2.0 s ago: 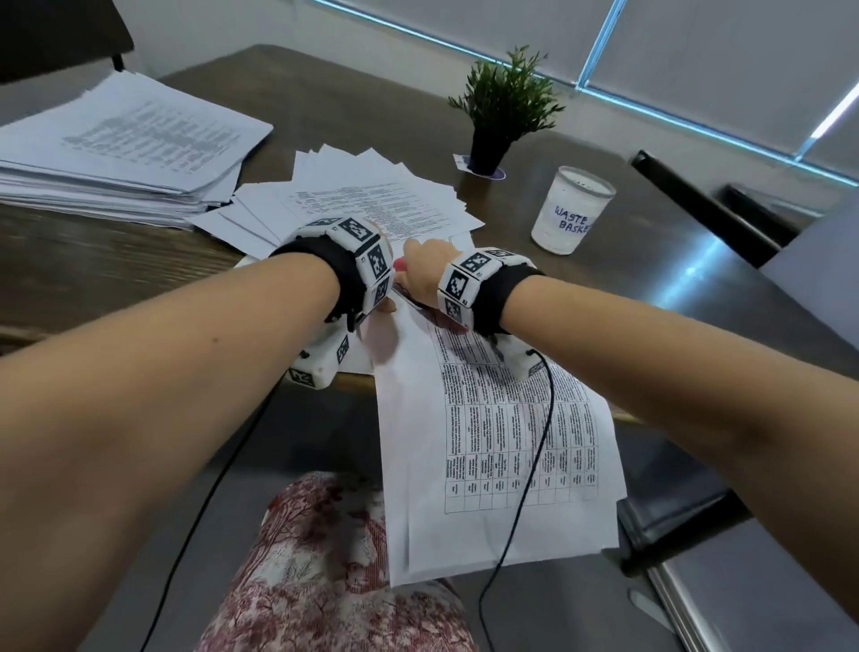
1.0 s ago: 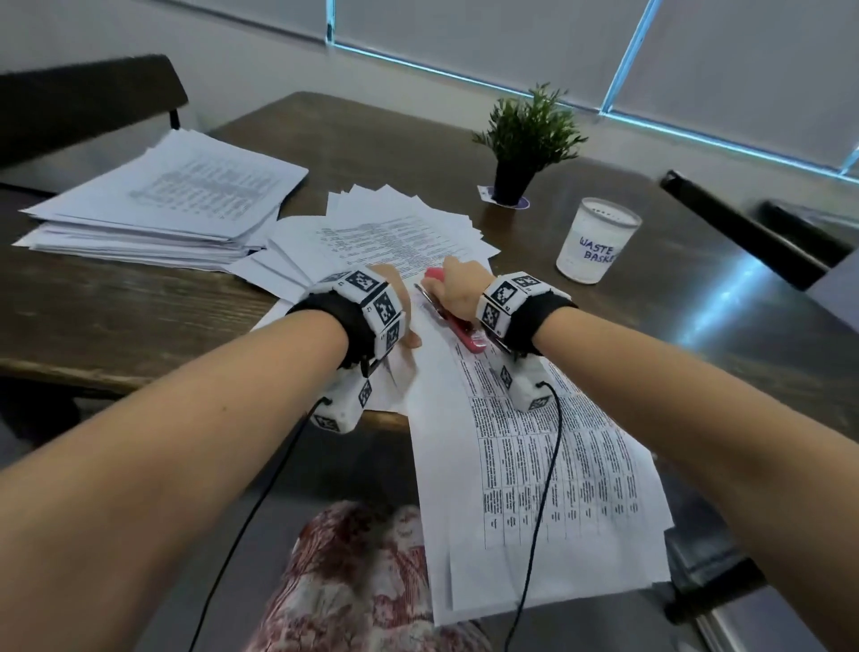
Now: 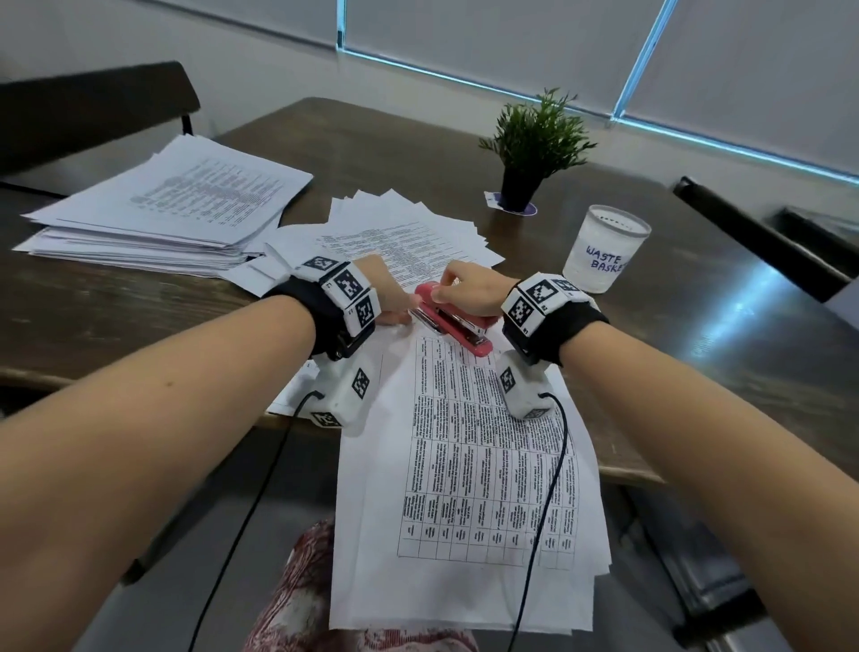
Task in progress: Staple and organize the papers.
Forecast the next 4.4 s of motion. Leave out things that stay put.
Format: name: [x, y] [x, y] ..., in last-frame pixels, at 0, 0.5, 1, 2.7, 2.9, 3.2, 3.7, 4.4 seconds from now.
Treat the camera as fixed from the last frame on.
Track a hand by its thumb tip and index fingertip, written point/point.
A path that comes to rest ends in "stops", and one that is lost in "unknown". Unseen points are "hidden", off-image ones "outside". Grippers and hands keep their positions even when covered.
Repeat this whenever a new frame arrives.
red stapler: [452, 319] [450, 319] [492, 314] [492, 314] [492, 314] [492, 314] [499, 315] [504, 319]
set of printed sheets: [470, 464] [470, 461] [468, 456] [462, 446] [459, 447] [463, 444] [457, 448] [457, 448]
left hand: [417, 302]/[398, 311] [418, 322]/[408, 320] [404, 319]/[399, 316] [407, 313]/[402, 312] [407, 312]/[403, 312] [409, 311]/[410, 310] [425, 271]/[419, 271] [516, 245]/[521, 243]
right hand: [431, 291]/[445, 296] [428, 297]/[436, 293] [439, 281]/[431, 281] [633, 206]/[624, 208] [633, 216]/[623, 215] [625, 197]/[624, 200] [504, 319]/[498, 307] [509, 319]/[500, 311]

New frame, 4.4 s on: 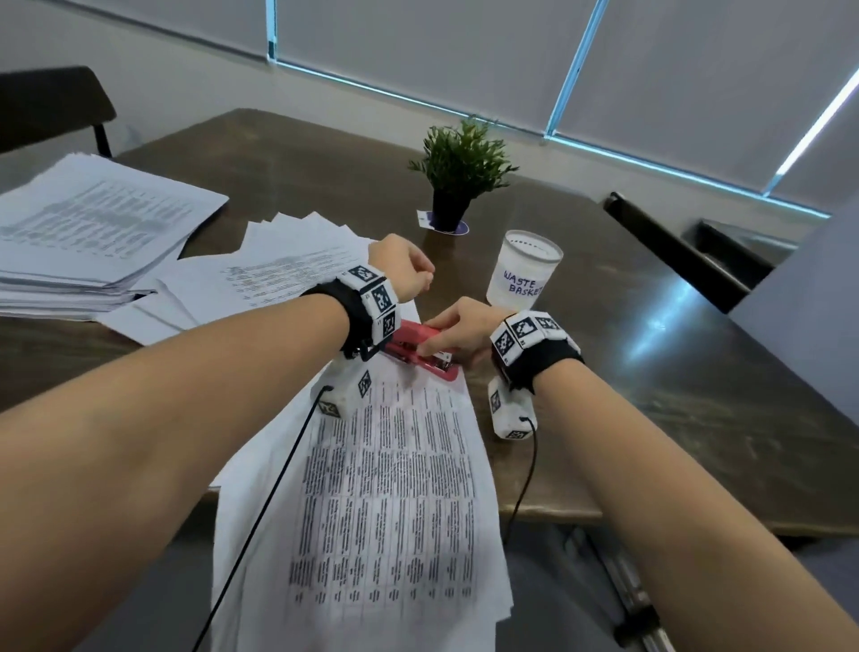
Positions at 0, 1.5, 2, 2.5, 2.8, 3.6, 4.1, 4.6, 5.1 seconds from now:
red stapler: [420, 350] [432, 315] [473, 326] hidden hidden [503, 510] stops
set of printed sheets: [369, 491] [369, 491] [374, 500] [368, 491] [325, 450] [370, 266] [366, 293] [366, 319] [414, 286]
left hand: [429, 275]/[434, 273] [404, 271]/[394, 266] [324, 382]/[309, 327] [322, 390]/[309, 344] [330, 296]/[332, 243] [259, 256]/[220, 235] [271, 230]/[251, 215] [299, 247]/[267, 219] [305, 186]/[274, 188]
right hand: [423, 350]/[416, 341] [419, 352]/[418, 336] [464, 317]/[482, 322] [390, 373]/[418, 271] [393, 329]/[408, 303] [466, 291]/[483, 264] [469, 259]/[475, 259] [476, 239]/[554, 198] [494, 183]/[496, 219]

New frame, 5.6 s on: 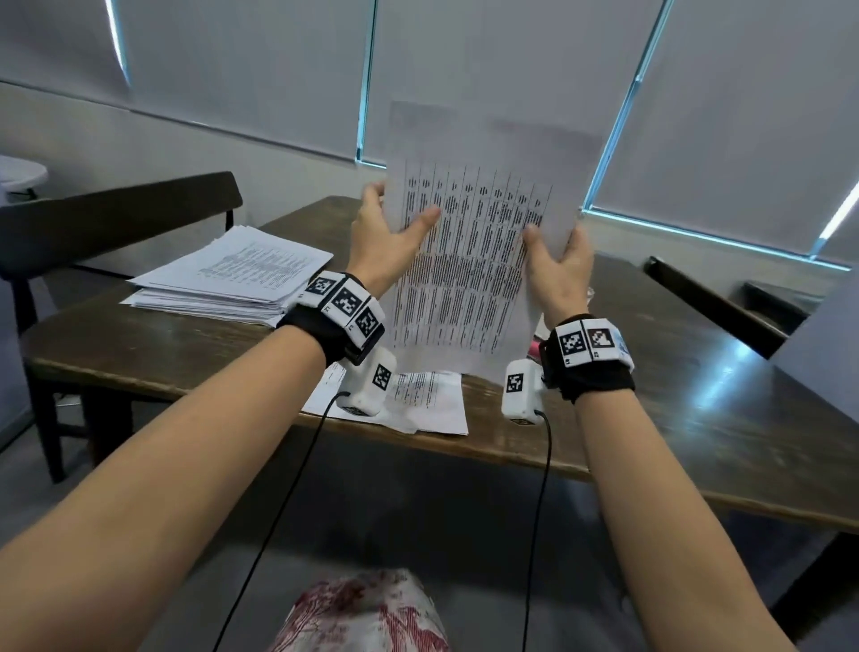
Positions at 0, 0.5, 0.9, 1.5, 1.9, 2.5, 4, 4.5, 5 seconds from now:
red stapler: [536, 351] [536, 351] [536, 351] [509, 343] [519, 360] [610, 221] [571, 259] [509, 367] [521, 370]
set of printed sheets: [476, 249] [474, 266] [466, 267] [441, 284] [441, 305] [459, 364] [439, 363] [406, 310] [377, 226]
left hand: [437, 210]/[398, 196] [434, 230]/[415, 227] [432, 284]/[410, 269] [412, 281]/[390, 267] [412, 298]/[396, 285] [442, 344]/[428, 321] [421, 342]/[411, 321] [368, 289]/[362, 271] [331, 225]/[321, 215]
right hand: [521, 220]/[541, 218] [533, 227]/[560, 234] [514, 250]/[531, 257] [515, 350]/[518, 344] [512, 350]/[533, 368] [582, 203]/[587, 219] [553, 254]/[571, 271] [506, 362]/[526, 364] [434, 307]/[430, 307]

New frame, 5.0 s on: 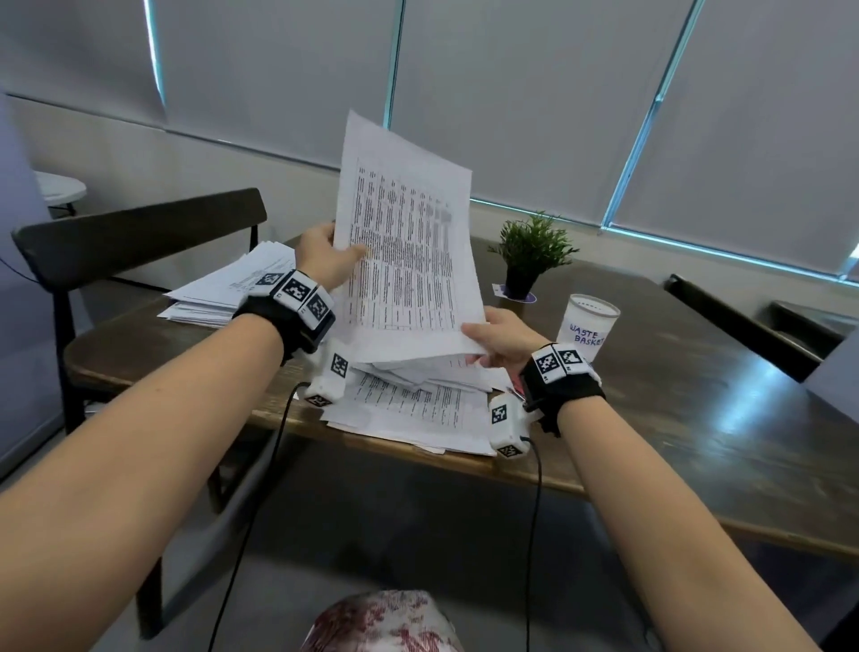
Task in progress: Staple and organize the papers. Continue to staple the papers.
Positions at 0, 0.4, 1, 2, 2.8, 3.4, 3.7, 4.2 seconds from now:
red stapler: [548, 390] [557, 392] [572, 395] hidden hidden hidden hidden [532, 395]
set of printed sheets: [407, 245] [411, 251] [287, 257] [287, 274] stops
set of printed sheets: [387, 318] [387, 318] [387, 318] [413, 249] [426, 257] [410, 373] [398, 373] [431, 403]
left hand: [364, 244]/[354, 235] [385, 281]/[384, 295] [286, 279]/[274, 272] [347, 318]/[345, 306] [354, 279]/[363, 285] [371, 381]/[338, 375] [361, 396]/[330, 383] [389, 405]/[363, 394]
right hand: [463, 325]/[458, 326] [451, 297]/[439, 292] [422, 356]/[426, 348] [417, 355]/[420, 339] [460, 334]/[466, 332] [453, 397]/[467, 400] [503, 379]/[509, 373] [524, 375]/[543, 381]

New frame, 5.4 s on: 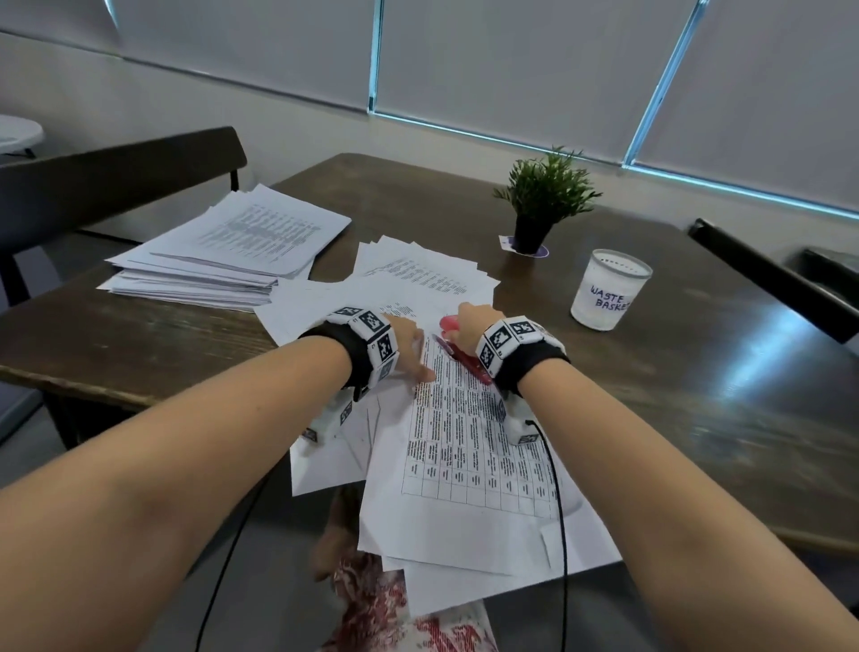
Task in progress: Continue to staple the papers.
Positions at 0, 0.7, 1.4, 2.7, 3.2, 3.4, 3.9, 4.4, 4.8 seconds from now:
red stapler: [462, 348] [461, 357] [459, 341] [477, 340] [468, 330] [470, 341] [478, 339] [478, 332] [484, 336]
left hand: [440, 381]/[406, 356] [429, 378]/[407, 346] [433, 375]/[406, 346] [428, 340]/[410, 325] [429, 338]/[432, 323] [436, 351]/[449, 340] [468, 340]/[460, 338] [443, 363]/[431, 341] [442, 366]/[430, 345]
right hand: [448, 329]/[458, 329] [437, 330]/[453, 337] [434, 321]/[451, 315] [457, 303]/[475, 322] [452, 329]/[458, 321] [464, 342]/[460, 325] [480, 358]/[493, 343] [498, 330]/[502, 338] [590, 256]/[597, 250]

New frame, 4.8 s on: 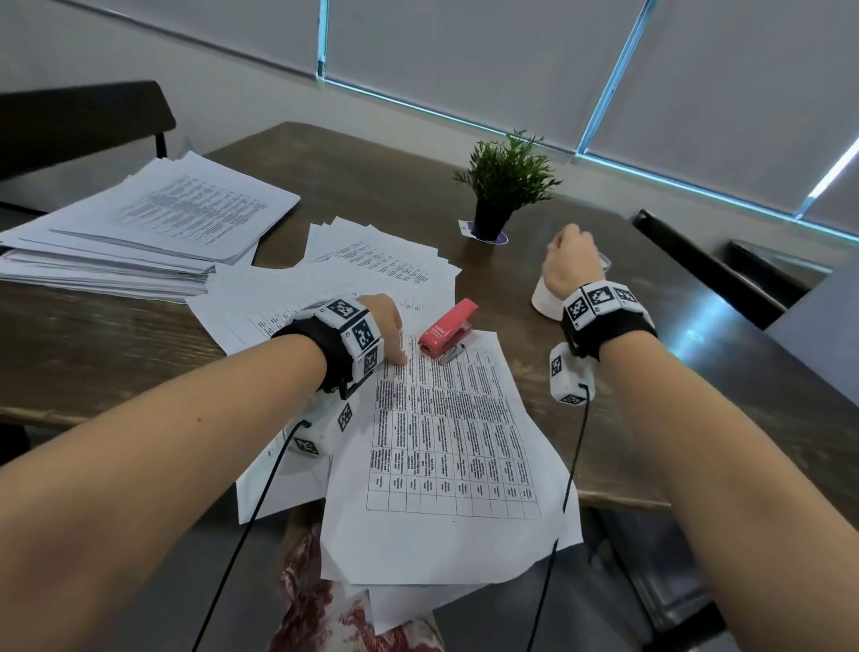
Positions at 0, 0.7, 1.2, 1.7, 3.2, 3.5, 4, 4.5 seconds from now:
set of printed sheets: [440, 457] [437, 457] [435, 434] [434, 441] [484, 370] [493, 385] [500, 393] [484, 413]
left hand: [405, 361]/[392, 340] [409, 368]/[379, 331] [397, 342]/[388, 311] [379, 349]/[372, 302] [370, 293]/[371, 299] [381, 390]/[331, 364] [385, 389]/[346, 362] [400, 341]/[379, 358]
right hand: [555, 248]/[561, 242] [573, 253]/[576, 258] [579, 212]/[577, 218] [556, 219]/[549, 222] [555, 336]/[546, 322] [562, 349]/[553, 336] [567, 352]/[559, 341] [557, 369]/[550, 362]

